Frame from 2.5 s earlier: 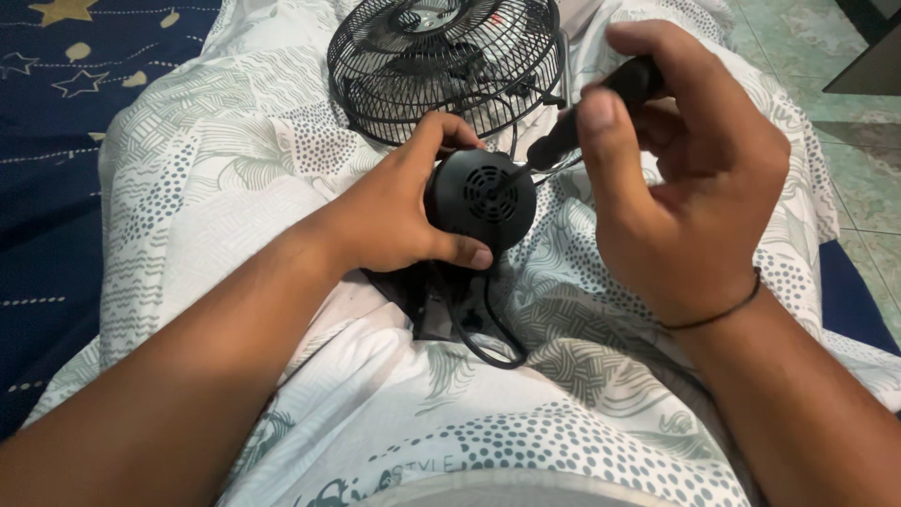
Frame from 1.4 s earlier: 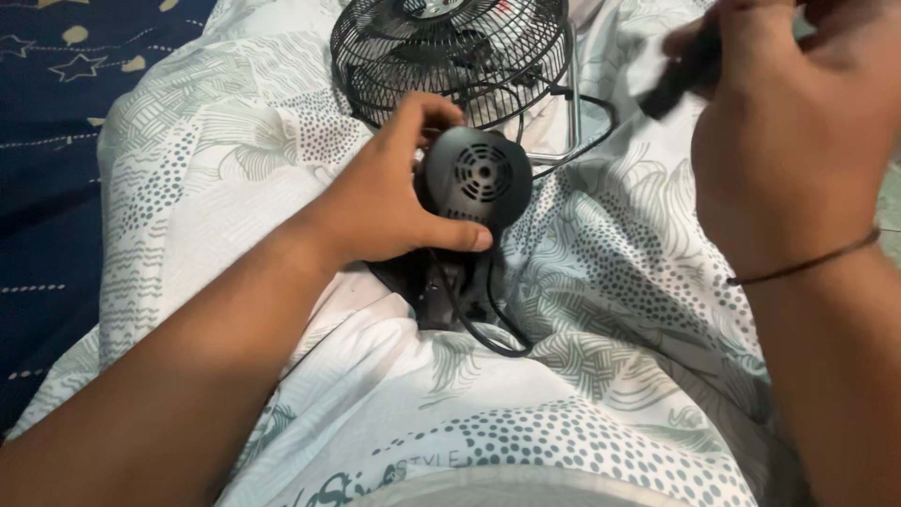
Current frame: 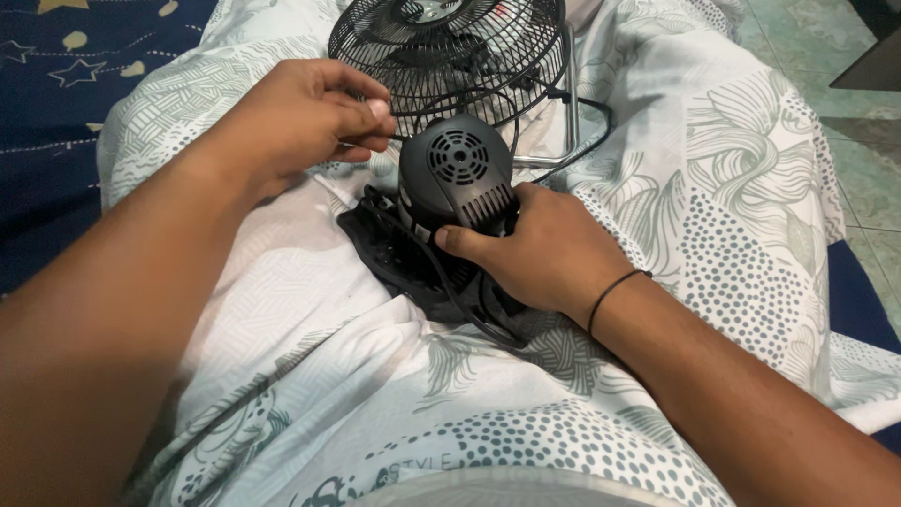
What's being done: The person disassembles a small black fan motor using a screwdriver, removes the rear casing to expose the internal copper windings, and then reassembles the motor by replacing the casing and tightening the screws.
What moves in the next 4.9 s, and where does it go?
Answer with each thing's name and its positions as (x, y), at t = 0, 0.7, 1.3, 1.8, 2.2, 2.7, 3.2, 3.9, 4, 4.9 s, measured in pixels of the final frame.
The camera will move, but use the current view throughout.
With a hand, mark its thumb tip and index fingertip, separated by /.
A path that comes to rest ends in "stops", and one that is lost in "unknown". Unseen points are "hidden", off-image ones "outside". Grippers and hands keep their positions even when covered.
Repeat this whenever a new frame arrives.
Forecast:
black-handled screwdriver: hidden hidden (601, 103) (544, 94) (554, 114) (592, 166) (607, 190) (582, 226) (563, 241) (545, 212)
fan motor in black housing: (458, 179) (465, 180) (476, 182) (476, 185) (484, 185) (505, 211) (491, 209) (444, 149) (450, 170) (442, 178)
black vented motor cover: (391, 253) (391, 253) (391, 253) (391, 253) (391, 253) (391, 253) (403, 283) (343, 184) (343, 162) (335, 131)
left hand: (384, 107)/(391, 99) (447, 180)/(428, 121) (494, 201)/(460, 123) (498, 205)/(466, 129) (504, 226)/(472, 124) (483, 276)/(508, 130) (449, 266)/(425, 258) (442, 55)/(431, 105) (456, 76)/(419, 120) (460, 117)/(450, 152)
right hand: (445, 246)/(507, 239) (480, 239)/(531, 236) (615, 70)/(668, 36) (555, 87)/(573, 20) (530, 105)/(573, 80) (601, 160)/(637, 164) (606, 194)/(629, 183) (565, 231)/(572, 228) (532, 251)/(554, 245) (535, 223)/(550, 229)

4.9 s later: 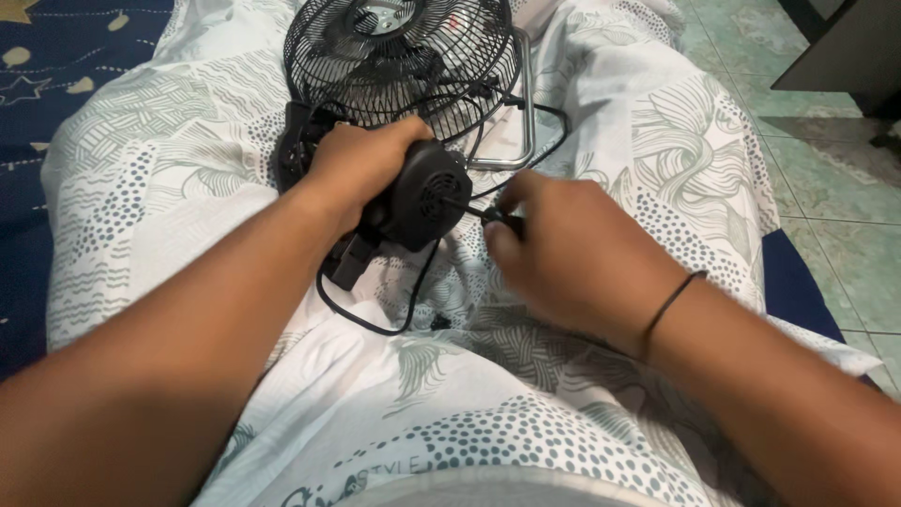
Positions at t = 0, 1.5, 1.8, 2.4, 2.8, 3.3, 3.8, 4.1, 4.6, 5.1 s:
black-handled screwdriver: (504, 220) hidden (432, 271) stops
fan motor in black housing: (408, 190) (442, 154) (493, 123) (456, 137) (419, 159) (404, 178) (407, 187) (423, 191) (397, 185) (403, 191)
black vented motor cover: (298, 148) (346, 193) (376, 145) (301, 92) (277, 102) (275, 97) (292, 103) (326, 107) (282, 99) (291, 101)
left hand: (422, 132)/(415, 165) (379, 88)/(392, 114) (404, 78)/(386, 76) (385, 81)/(412, 118) (345, 110)/(366, 102) (330, 123)/(353, 114) (373, 173)/(370, 120) (402, 201)/(395, 136) (340, 144)/(357, 114) (359, 159)/(370, 119)
right hand: (496, 230)/(512, 236) (469, 140)/(444, 132) (563, 103)/(481, 86) (527, 88)/(460, 104) (486, 124)/(484, 86) (484, 137)/(471, 134) (477, 153)/(492, 174) (498, 162)/(496, 186) (469, 163)/(467, 150) (480, 155)/(492, 181)

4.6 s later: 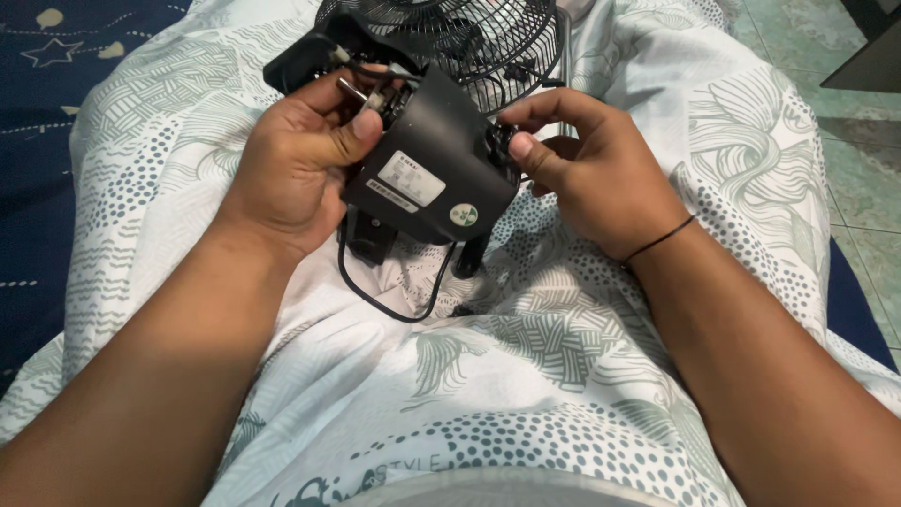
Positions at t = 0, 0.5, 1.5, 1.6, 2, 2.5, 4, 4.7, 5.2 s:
fan motor in black housing: (429, 162) (435, 169) (433, 166) (433, 166) (429, 165) (431, 126) (536, 107) (540, 101) (552, 101)
black vented motor cover: (317, 59) (327, 63) (321, 62) (321, 62) (322, 61) hidden (371, 56) (403, 96) (415, 60)
left hand: (372, 115)/(392, 83) (392, 132)/(405, 89) (378, 120)/(396, 84) (376, 117)/(394, 83) (371, 109)/(393, 85) (343, 62)/(376, 57) (448, 155)/outside (369, 59)/(418, 93) (360, 151)/(405, 75)
right hand: (507, 142)/(505, 128) (517, 134)/(528, 163) (513, 151)/(497, 131) (509, 148)/(495, 128) (509, 150)/(510, 140) (475, 135)/(499, 102) (597, 75)/(518, 58) (607, 54)/(521, 59) (554, 98)/(467, 148)

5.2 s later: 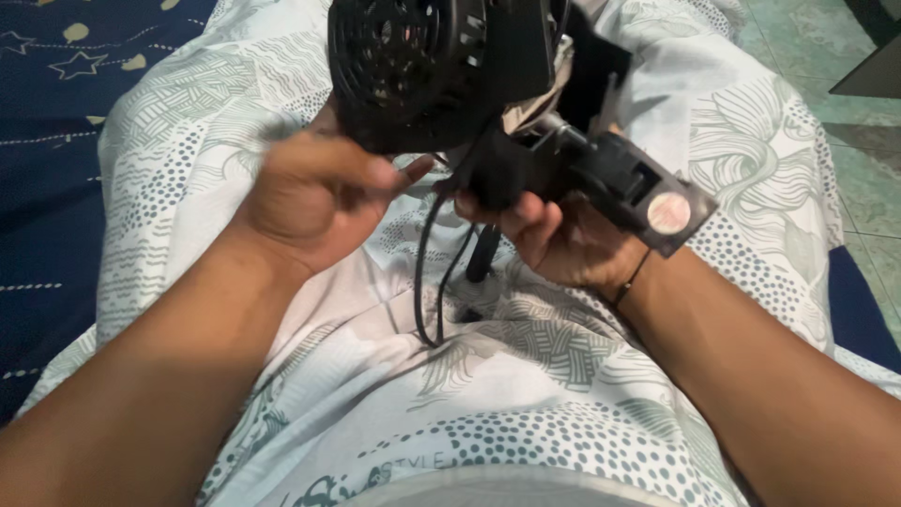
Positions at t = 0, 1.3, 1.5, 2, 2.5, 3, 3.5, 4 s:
fan motor in black housing: (556, 106) (447, 195) (447, 188) (438, 181) (443, 187) (453, 213) stops
black vented motor cover: (422, 68) (412, 80) (401, 68) (431, 63) (425, 78) (440, 106) (462, 58) (472, 50)
black power cord: (427, 338) (509, 117) (553, 315) (719, 323) (636, 271) (607, 291) stops
left hand: (369, 154)/(413, 82) (421, 139)/(442, 150) (410, 131)/(447, 137) (397, 125)/(445, 136) (403, 128)/(452, 142) (431, 168)/(452, 139) (434, 173)/(455, 141) (439, 179)/(465, 145)
right hand: (558, 103)/(473, 152) (510, 101)/(511, 114) (561, 53)/(551, 69) (744, 96)/(728, 113) (650, 40)/(660, 36) (466, 82)/(514, 114) (512, 60)/(489, 112) (525, 45)/(495, 93)

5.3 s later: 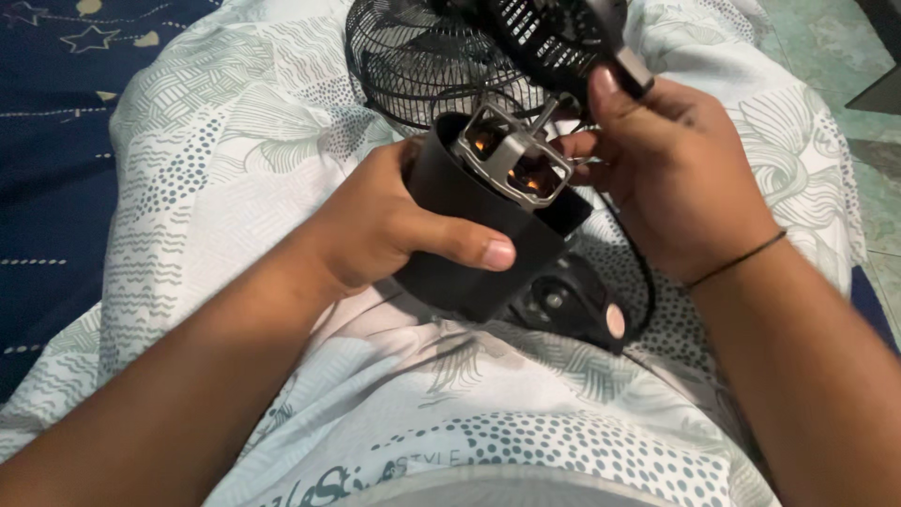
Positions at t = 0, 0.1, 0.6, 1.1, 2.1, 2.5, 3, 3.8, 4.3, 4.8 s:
fan motor in black housing: (481, 218) (477, 226) (445, 211) (451, 239) (493, 231) (476, 270) (482, 259) (501, 241) (470, 192) (479, 198)
black vented motor cover: (556, 31) (558, 34) (549, 56) (500, 102) (653, 74) (595, 103) (592, 103) (655, 91) (607, 85) (584, 124)
left hand: (500, 259)/(526, 174) (480, 254)/(524, 180) (373, 141)/(462, 176) (408, 197)/(498, 208) (452, 323)/(514, 181) (483, 160)/(534, 202) (469, 201)/(519, 173) (498, 151)/(548, 206) (462, 146)/(483, 168) (435, 142)/(471, 166)
right hand: (600, 81)/(571, 86) (621, 70)/(578, 81) (597, 156)/(559, 92) (555, 94)/(522, 131) (717, 70)/(622, 63) (622, 139)/(566, 158) (631, 132)/(575, 151) (705, 72)/(617, 85) (654, 66)/(570, 83) (485, 211)/(512, 150)

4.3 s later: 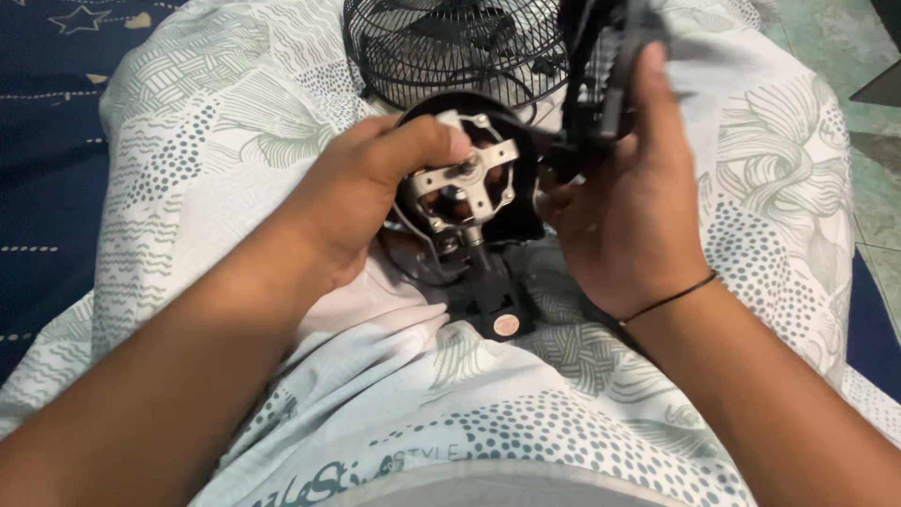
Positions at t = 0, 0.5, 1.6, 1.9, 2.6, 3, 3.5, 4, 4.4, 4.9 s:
fan motor in black housing: (465, 183) (474, 189) (493, 192) (493, 194) (489, 186) (492, 182) (496, 184) (461, 188) (462, 197) (464, 198)
black vented motor cover: (605, 73) (581, 113) (581, 113) (581, 113) (581, 113) (581, 113) (581, 113) (538, 107) (556, 150) (588, 112)
left hand: (456, 135)/(478, 159) (429, 131)/(466, 156) (443, 184)/(476, 177) (446, 165)/(465, 184) (434, 149)/(464, 176) (426, 156)/(460, 178) (428, 161)/(469, 171) (439, 127)/(489, 170) (447, 149)/(498, 195) (448, 153)/(498, 195)
right hand: (654, 54)/(567, 72) (480, 202)/(507, 140) (514, 188)/(531, 150) (519, 172)/(535, 148) (521, 153)/(538, 131) (537, 155)/(537, 125) (548, 155)/(572, 120) (461, 192)/(557, 133) (548, 132)/(578, 77) (548, 165)/(578, 65)

